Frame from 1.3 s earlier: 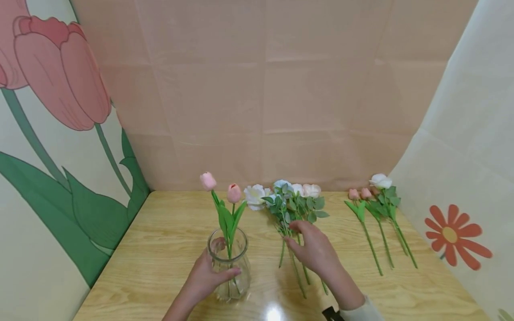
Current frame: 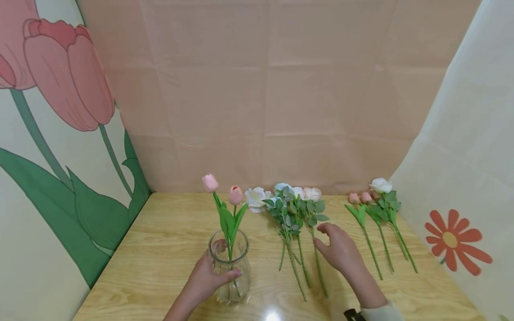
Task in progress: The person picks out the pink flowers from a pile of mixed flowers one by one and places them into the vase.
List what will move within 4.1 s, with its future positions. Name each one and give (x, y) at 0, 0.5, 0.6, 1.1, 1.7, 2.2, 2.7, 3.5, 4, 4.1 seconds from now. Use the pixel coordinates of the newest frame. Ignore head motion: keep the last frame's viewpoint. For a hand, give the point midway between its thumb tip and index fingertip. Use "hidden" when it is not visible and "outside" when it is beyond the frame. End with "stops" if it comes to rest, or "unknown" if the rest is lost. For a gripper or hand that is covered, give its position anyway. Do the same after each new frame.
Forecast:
right hand: (329, 235) (336, 233) (337, 233) (344, 231) (351, 230) (360, 230) (369, 229) (375, 233) (377, 236) (378, 237)

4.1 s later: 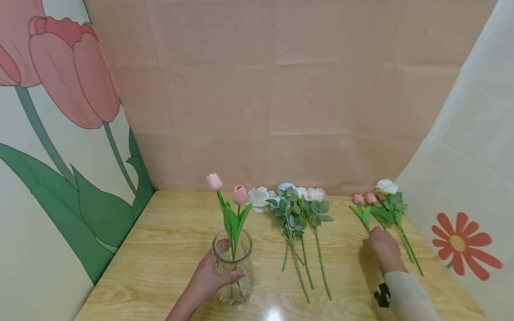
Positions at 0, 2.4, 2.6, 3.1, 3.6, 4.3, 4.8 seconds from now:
pink tulip with green leaves: (368, 226) hidden (367, 218) (365, 216) (360, 212) (354, 210) (347, 209)

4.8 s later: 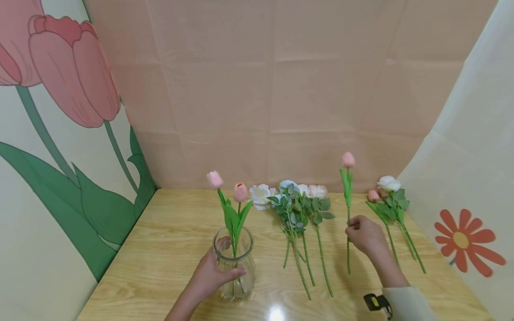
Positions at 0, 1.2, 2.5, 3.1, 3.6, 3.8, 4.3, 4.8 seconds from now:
pink tulip with green leaves: (349, 207) (332, 206) (314, 203) (305, 202) (300, 201) (299, 199) (296, 196) (294, 193)
right hand: (363, 226) (344, 225) (326, 227) (315, 227) (309, 226) (307, 225) (302, 222) (297, 220)

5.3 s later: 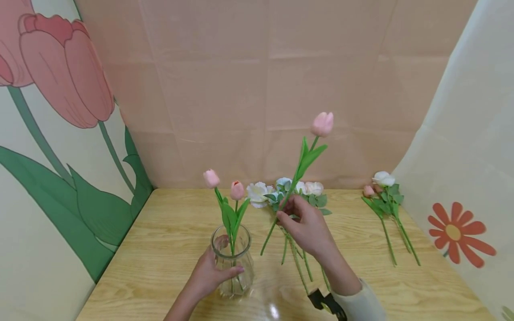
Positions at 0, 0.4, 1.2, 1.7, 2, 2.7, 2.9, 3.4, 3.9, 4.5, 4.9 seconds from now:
pink tulip with green leaves: (292, 186) (294, 182) (295, 177) (289, 178) (283, 180) (269, 184) (264, 186) (255, 191) (252, 199) (237, 231) (237, 231)
right hand: (292, 212) (290, 208) (287, 204) (282, 205) (277, 208) (267, 215) (264, 217) (260, 220) (259, 226) (260, 230) (263, 232)

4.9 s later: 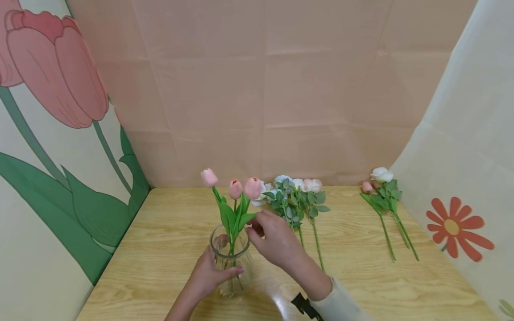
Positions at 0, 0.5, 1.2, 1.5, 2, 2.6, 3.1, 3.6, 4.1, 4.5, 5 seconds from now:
right hand: (262, 231) (272, 225) (289, 223) (295, 223) (300, 220) (312, 217) (322, 217) (331, 216) (338, 217) (344, 218) (351, 219)

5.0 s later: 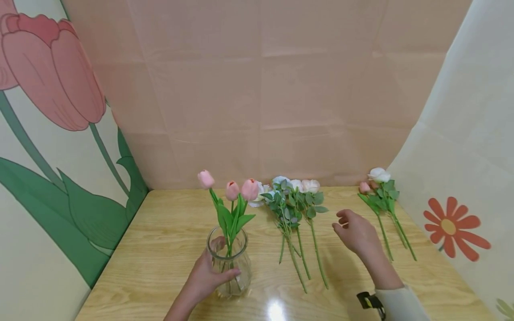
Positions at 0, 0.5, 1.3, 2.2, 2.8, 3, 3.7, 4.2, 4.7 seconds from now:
right hand: (348, 220) (355, 221) (366, 222) (381, 225) (389, 226) (390, 228) (392, 234) (395, 238) unknown

